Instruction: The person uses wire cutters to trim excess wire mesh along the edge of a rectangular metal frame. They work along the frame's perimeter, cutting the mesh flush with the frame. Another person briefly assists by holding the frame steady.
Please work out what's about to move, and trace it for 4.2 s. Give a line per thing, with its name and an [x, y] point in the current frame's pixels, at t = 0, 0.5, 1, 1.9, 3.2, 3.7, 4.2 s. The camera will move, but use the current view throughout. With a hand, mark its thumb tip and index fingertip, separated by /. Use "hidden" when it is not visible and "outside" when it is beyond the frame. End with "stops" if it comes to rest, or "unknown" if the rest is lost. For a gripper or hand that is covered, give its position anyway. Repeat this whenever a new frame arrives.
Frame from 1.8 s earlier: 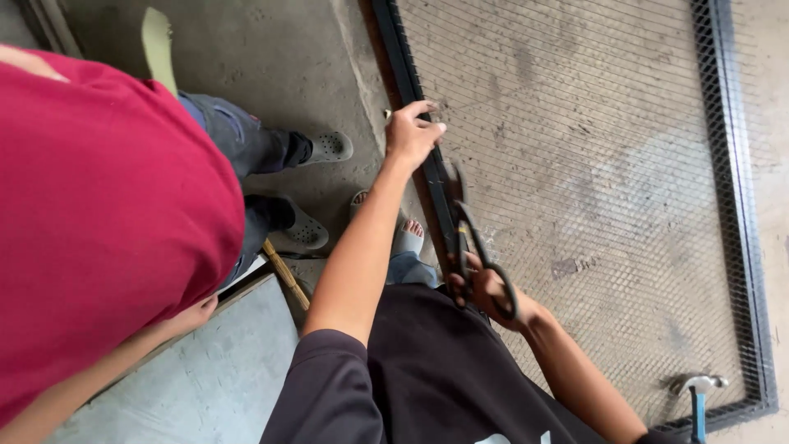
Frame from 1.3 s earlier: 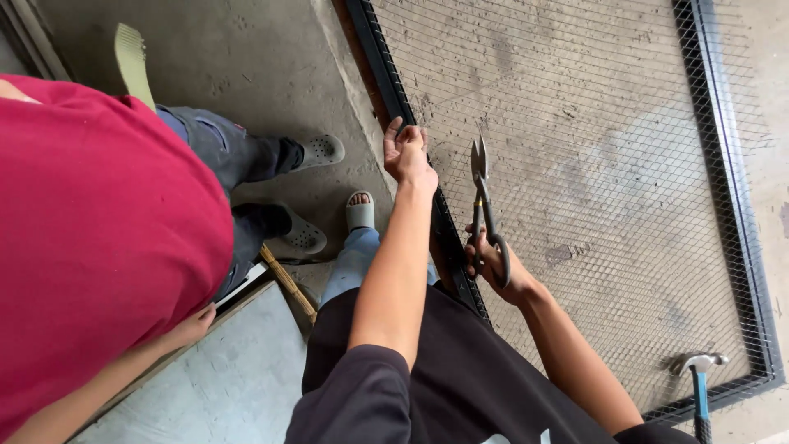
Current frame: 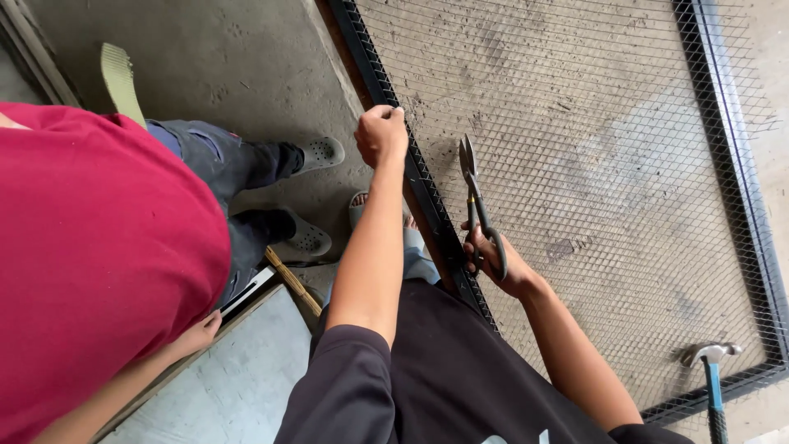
black-handled metal snips: [477, 207] [476, 208] [467, 213] [440, 208] [433, 188] [427, 185] [424, 184]
left hand: [399, 111]/[398, 112] [399, 120]/[406, 121] [397, 113]/[390, 106] [397, 99]/[402, 112] [394, 92]/[395, 93] [386, 81]/[389, 78] [384, 84]/[389, 78]
right hand: [475, 224]/[458, 229] [474, 224]/[457, 231] [476, 232]/[466, 259] [449, 224]/[446, 252] [429, 207]/[438, 234] [431, 213]/[445, 238] [422, 206]/[429, 228]

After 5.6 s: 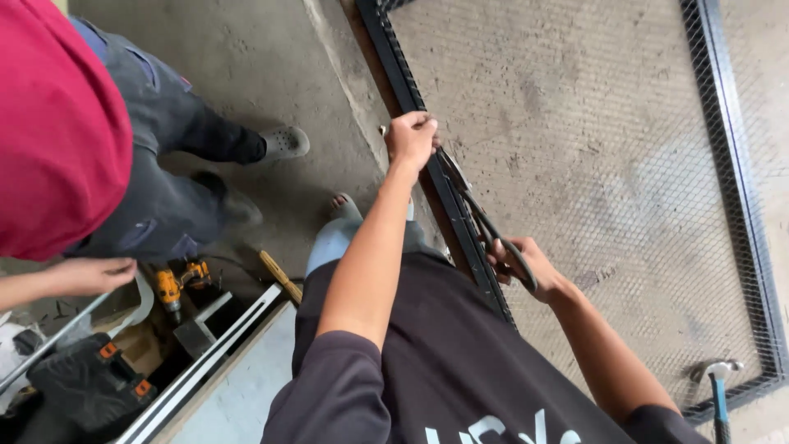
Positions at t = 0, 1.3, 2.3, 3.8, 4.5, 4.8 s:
black-handled metal snips: [478, 215] [478, 226] [470, 201] [466, 208] [460, 168] [461, 184]
left hand: [434, 124]/[434, 119] [432, 124]/[433, 119] [426, 99]/[425, 99] [416, 80]/[413, 74] [414, 79]/[415, 73] [413, 73]/[411, 67]
right hand: [489, 241]/[492, 264] [480, 255]/[484, 278] [470, 232]/[487, 253] [472, 234]/[483, 254] [459, 191]/[470, 217] [466, 213]/[485, 231]

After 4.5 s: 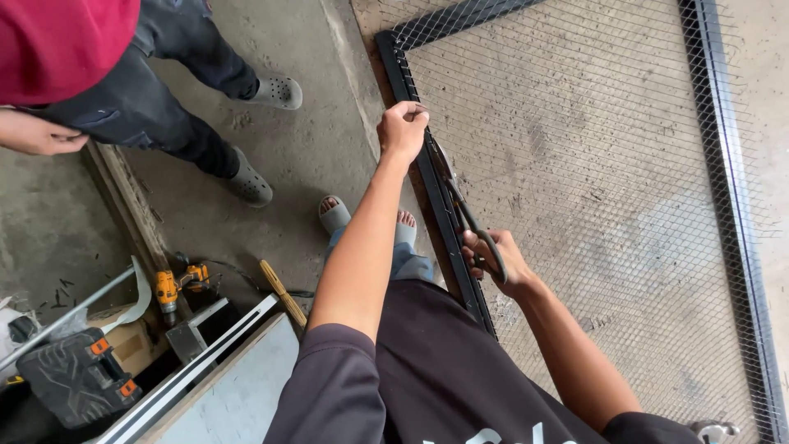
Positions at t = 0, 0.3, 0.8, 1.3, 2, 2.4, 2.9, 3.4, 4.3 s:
black-handled metal snips: [461, 207] [462, 222] [466, 203] [459, 186] [448, 201] [457, 176] [450, 167] [452, 161] [440, 163]
left hand: [425, 115]/[427, 110] [425, 110]/[423, 104] [419, 107]/[421, 102] [419, 106]/[421, 101] [418, 86]/[412, 78] [411, 84]/[414, 78] [410, 85]/[413, 77] [412, 73]/[411, 78] [398, 66]/[403, 59]
right hand: [458, 229]/[467, 255] [464, 251]/[481, 270] [469, 216]/[469, 252] [466, 197]/[461, 232] [448, 230]/[471, 247] [461, 187]/[463, 226] [449, 183]/[455, 215] [456, 174]/[460, 214] [440, 189]/[460, 209]

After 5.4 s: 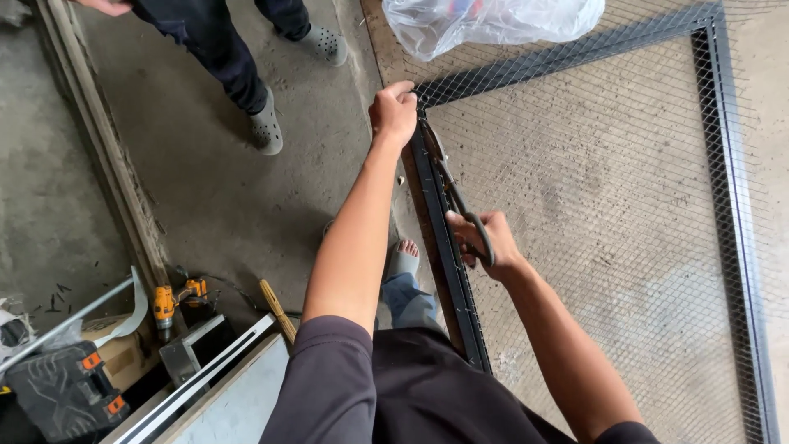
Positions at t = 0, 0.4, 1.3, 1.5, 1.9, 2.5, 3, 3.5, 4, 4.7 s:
black-handled metal snips: [455, 195] [456, 183] [450, 173] [447, 160] [448, 150] [444, 149] [421, 221] [488, 388] outside outside
left hand: [410, 97]/[412, 82] [396, 99]/[416, 81] [390, 102]/[416, 82] [395, 96]/[417, 82] [397, 98]/[417, 82] [387, 104]/[400, 86] [357, 209]/[355, 198] [445, 176]/[428, 136] [431, 311]/[449, 275] [474, 414]/[489, 374]
right hand: [448, 214]/[463, 237] [462, 203]/[458, 223] [454, 194]/[446, 213] [450, 167]/[438, 197] [460, 157]/[437, 191] [449, 159]/[438, 186] [419, 250]/[439, 262] [459, 405]/[456, 401] outside outside

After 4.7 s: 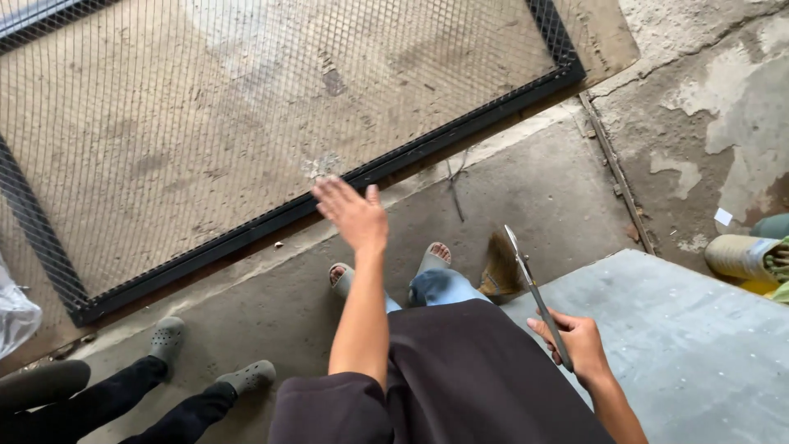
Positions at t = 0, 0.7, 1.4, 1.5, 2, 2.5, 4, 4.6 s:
black-handled metal snips: [536, 296] [608, 205] [682, 67] [686, 64] [733, 16] [725, 2] outside hidden
left hand: [371, 185]/[328, 179] [424, 176]/[385, 166] [559, 114]/[505, 103] [563, 112]/[510, 101] [600, 99]/[578, 85] [625, 106]/[600, 104] [676, 164]/[658, 175] [500, 282]/[489, 283]
right hand: [529, 321]/[532, 314] [587, 245]/[596, 234] [664, 118]/[675, 107] [669, 113]/[679, 102] [716, 62]/[718, 49] [716, 43]/[709, 35] outside [502, 128]/[481, 118]

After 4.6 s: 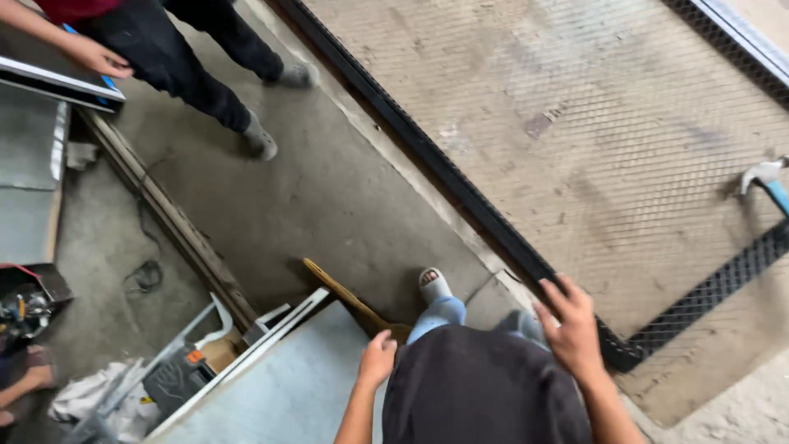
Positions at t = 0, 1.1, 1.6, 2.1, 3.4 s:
left hand: [394, 340]/[392, 331] [361, 8]/outside [362, 12]/outside [344, 27]/[348, 0] [409, 71]/[428, 45]
right hand: [540, 307]/[546, 284] [500, 174]/[543, 191] [477, 162]/[523, 181] [494, 182]/[532, 192] [503, 213]/[524, 208]

